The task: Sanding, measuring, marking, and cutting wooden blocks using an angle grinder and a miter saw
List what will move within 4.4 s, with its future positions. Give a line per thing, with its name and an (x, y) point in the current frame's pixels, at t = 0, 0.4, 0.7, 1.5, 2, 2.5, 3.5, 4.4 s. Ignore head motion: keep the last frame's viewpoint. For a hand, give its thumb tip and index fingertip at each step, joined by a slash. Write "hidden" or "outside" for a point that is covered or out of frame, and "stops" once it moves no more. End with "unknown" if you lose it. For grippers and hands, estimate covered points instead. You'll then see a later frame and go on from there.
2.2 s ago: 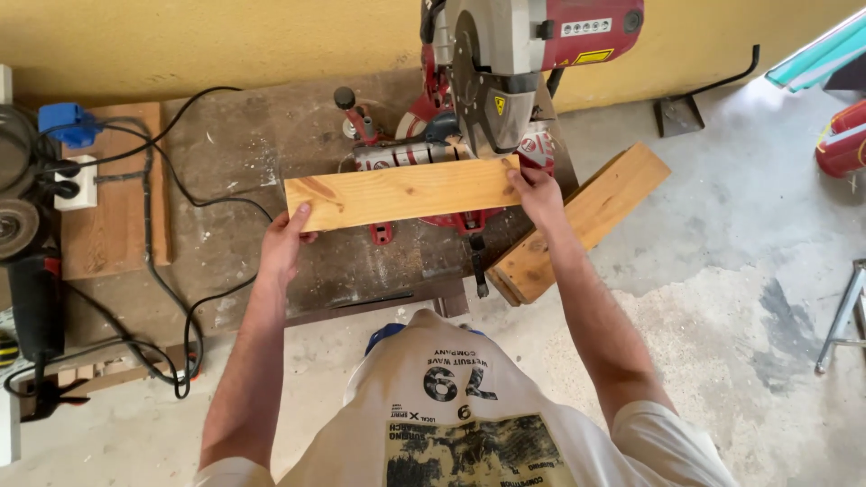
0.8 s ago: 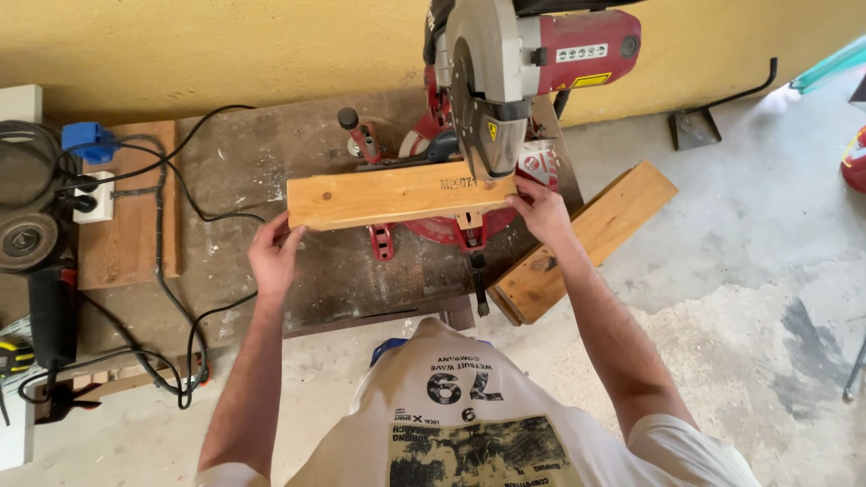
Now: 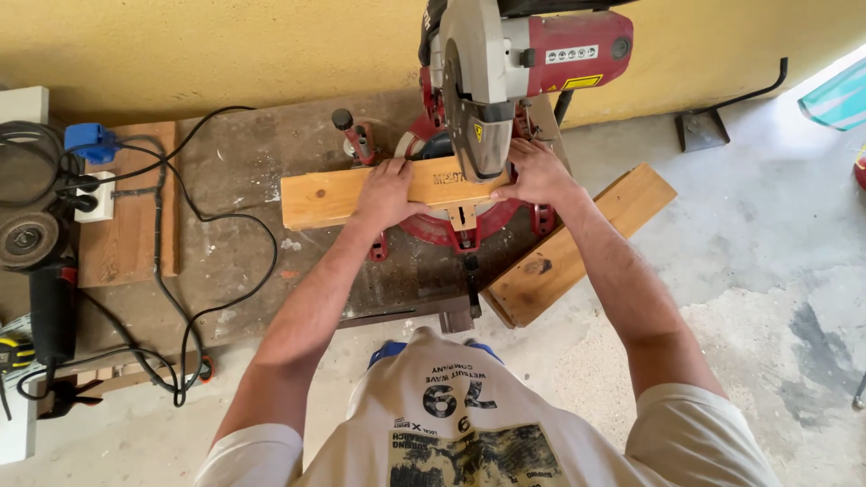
stack of wooden blocks: (582, 246) (582, 246) (585, 243) (632, 283) (449, 323) (217, 283) (222, 276) (222, 276)
left hand: (430, 214)/(411, 164) (425, 208)/(413, 170) (538, 253)/(521, 241) (562, 373)/(554, 313) (401, 455)/(396, 380) (217, 334)/(216, 315) (341, 348)/(352, 339) (184, 480)/(211, 481)
right hand: (492, 200)/(499, 150) (558, 190)/(588, 163) (575, 275)/(562, 276) (607, 368)/(601, 328) (448, 414)/(461, 368) (216, 321)/(246, 305) (345, 308)/(319, 323) (242, 371)/(249, 380)

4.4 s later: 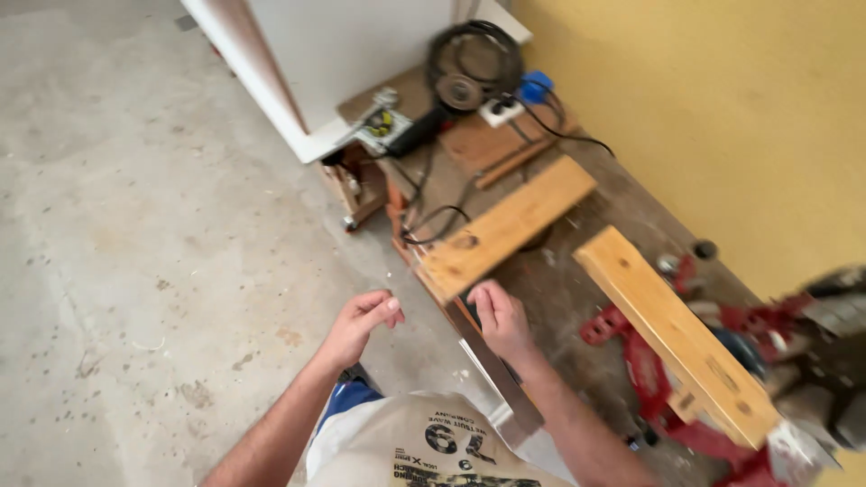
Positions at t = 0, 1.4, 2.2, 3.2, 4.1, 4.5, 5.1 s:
yellow and black tape measure: (380, 124) (87, 101) outside outside outside outside outside
left hand: (400, 300)/(399, 318) (49, 61)/(73, 77) outside outside outside outside outside
right hand: (479, 292)/(470, 300) (48, 83)/(53, 78) outside outside unknown

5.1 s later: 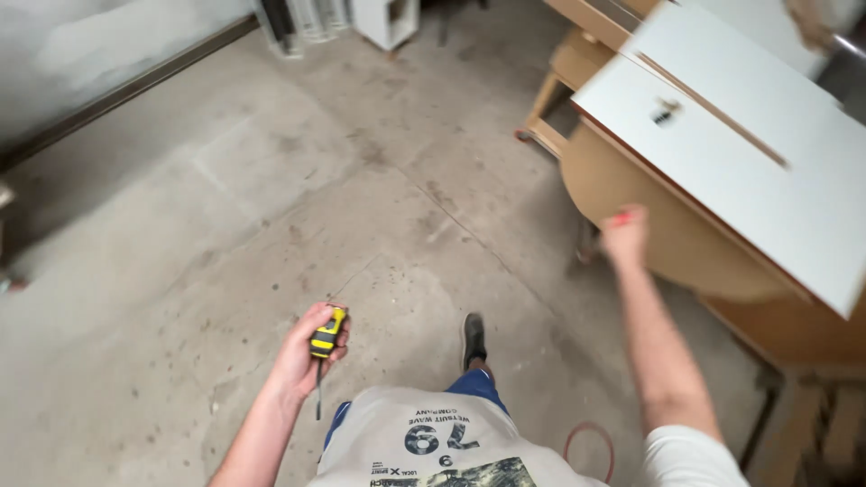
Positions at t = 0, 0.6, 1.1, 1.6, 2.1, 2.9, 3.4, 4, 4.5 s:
yellow and black tape measure: (326, 333) (288, 302) (100, 402) outside outside hidden hidden hidden hidden
red pencil: (621, 219) (370, 291) (56, 381) outside outside outside hidden hidden hidden
left hand: (332, 309)/(342, 307) (265, 287)/(278, 284) (85, 386)/(84, 407) outside outside unknown
right hand: (618, 218)/(621, 213) (432, 188)/(433, 189) (70, 387)/(69, 399) outside outside outside unknown

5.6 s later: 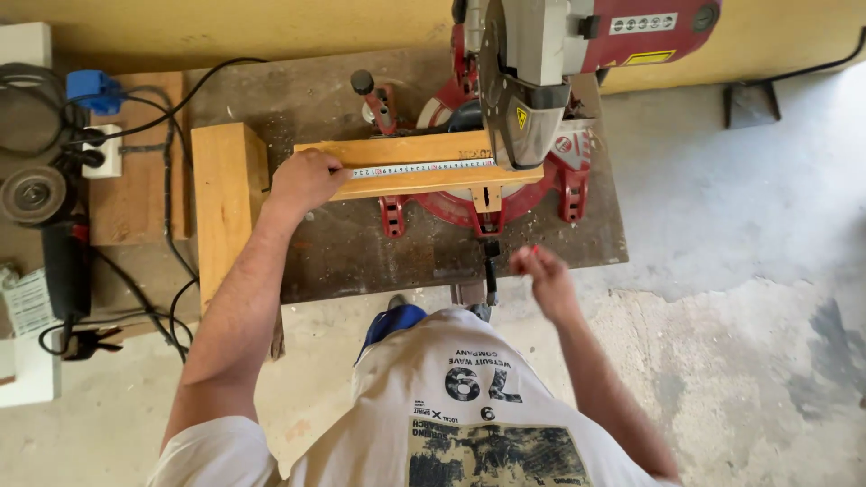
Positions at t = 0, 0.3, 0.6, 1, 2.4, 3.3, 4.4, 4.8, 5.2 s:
yellow and black tape measure: (329, 172) (333, 177) (334, 179) (340, 181) (372, 178) (374, 179) (373, 178) (373, 177) (362, 175)
red pencil: (533, 254) (559, 165) (562, 163) (564, 162) (412, 177) (411, 180) (412, 182) (412, 181) (417, 205)
left hand: (347, 173)/(342, 175) (348, 175)/(343, 178) (347, 178)/(344, 183) (351, 179)/(354, 185) (373, 165)/(373, 171) (375, 163)/(375, 171) (375, 164)/(374, 169) (375, 161)/(374, 169) (376, 169)/(370, 166)
right hand: (521, 250)/(512, 263) (546, 161)/(546, 156) (545, 161)/(545, 168) (549, 163)/(552, 165) (399, 189)/(396, 179) (398, 185)/(399, 178) (396, 189)/(398, 179) (397, 186)/(397, 178) (442, 183)/(429, 172)

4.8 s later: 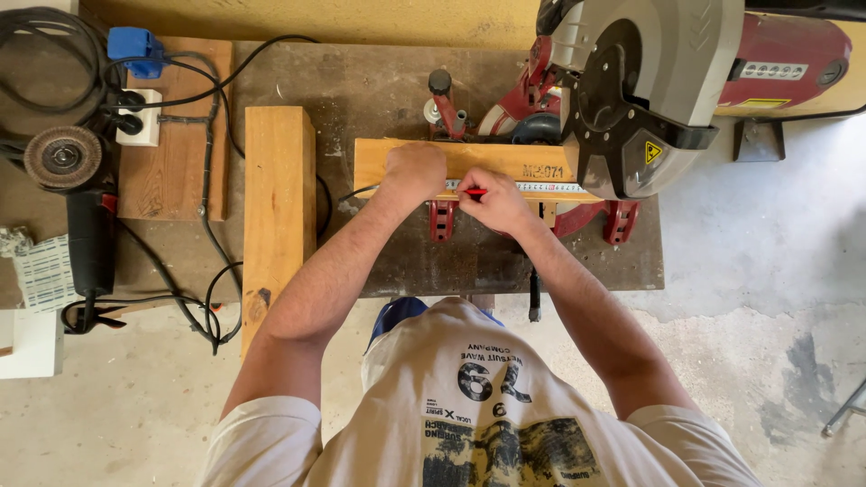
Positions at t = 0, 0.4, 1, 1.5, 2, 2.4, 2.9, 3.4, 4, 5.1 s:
wooden block with black stamp: (479, 169) (479, 169) (479, 169) (479, 169) (479, 169) (474, 175) (440, 215) (371, 223) (416, 197) (475, 194)
yellow and black tape measure: (430, 183) (429, 183) (447, 246) (427, 268) (409, 271) (393, 274) stops
red pencil: (474, 192) (476, 217) (478, 249) (481, 276) (473, 251) stops
left hand: (434, 167)/(430, 174) (437, 176)/(429, 172) (467, 257)/(448, 248) (447, 277)/(433, 246) (429, 254)/(411, 239) (484, 204)/(477, 208) (448, 238)/(442, 235) (381, 261)/(376, 240) (429, 216)/(424, 214) (457, 228)/(451, 235)
right hand: (457, 196)/(459, 188) (511, 199)/(501, 187) (554, 242)/(547, 234) (476, 282)/(472, 260) (507, 240)/(507, 235) (596, 194)/(599, 190) (557, 272)/(562, 250) (493, 302)/(506, 266) (533, 235)/(539, 218) (580, 233)/(582, 227)

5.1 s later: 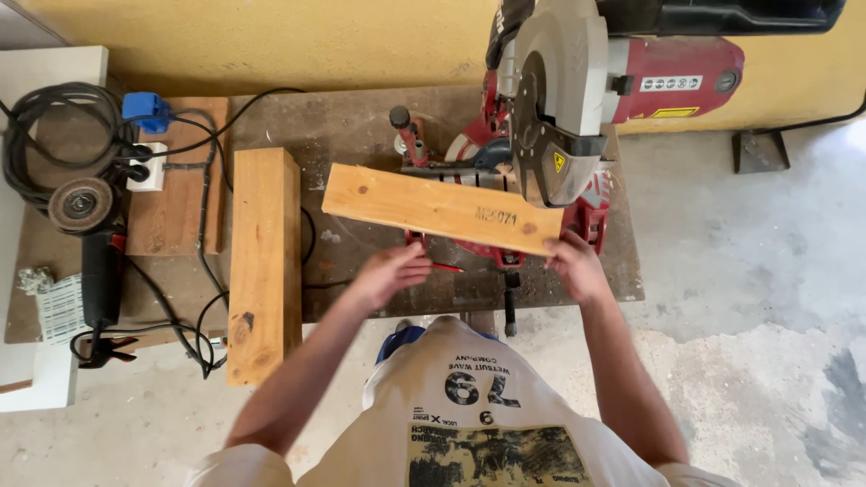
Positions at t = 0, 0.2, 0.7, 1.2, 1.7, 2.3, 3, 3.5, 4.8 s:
wooden block with black stamp: (444, 211) (438, 224) (355, 239) (362, 229) (459, 256) (476, 193) (473, 192) (468, 192) (462, 190)
red and grey miter saw: (548, 129) (548, 129) (548, 129) (548, 129) (548, 129) (548, 129) (548, 129) (546, 127) (531, 166)
left hand: (417, 240)/(419, 249) (430, 235)/(431, 240) (369, 259)/(359, 240) (368, 329)/(324, 257) (437, 291)/(450, 225) (466, 226)/(477, 165) (474, 224)/(466, 166) (469, 225)/(469, 165) (467, 225)/(458, 166)
right hand: (542, 241)/(545, 236) (524, 278)/(532, 258) (468, 325)/(483, 291) (489, 298)/(490, 274) (606, 269)/(591, 258) (603, 197)/(593, 203) (667, 157)/(683, 155) (679, 77)/(694, 37) (612, 212)/(620, 177)

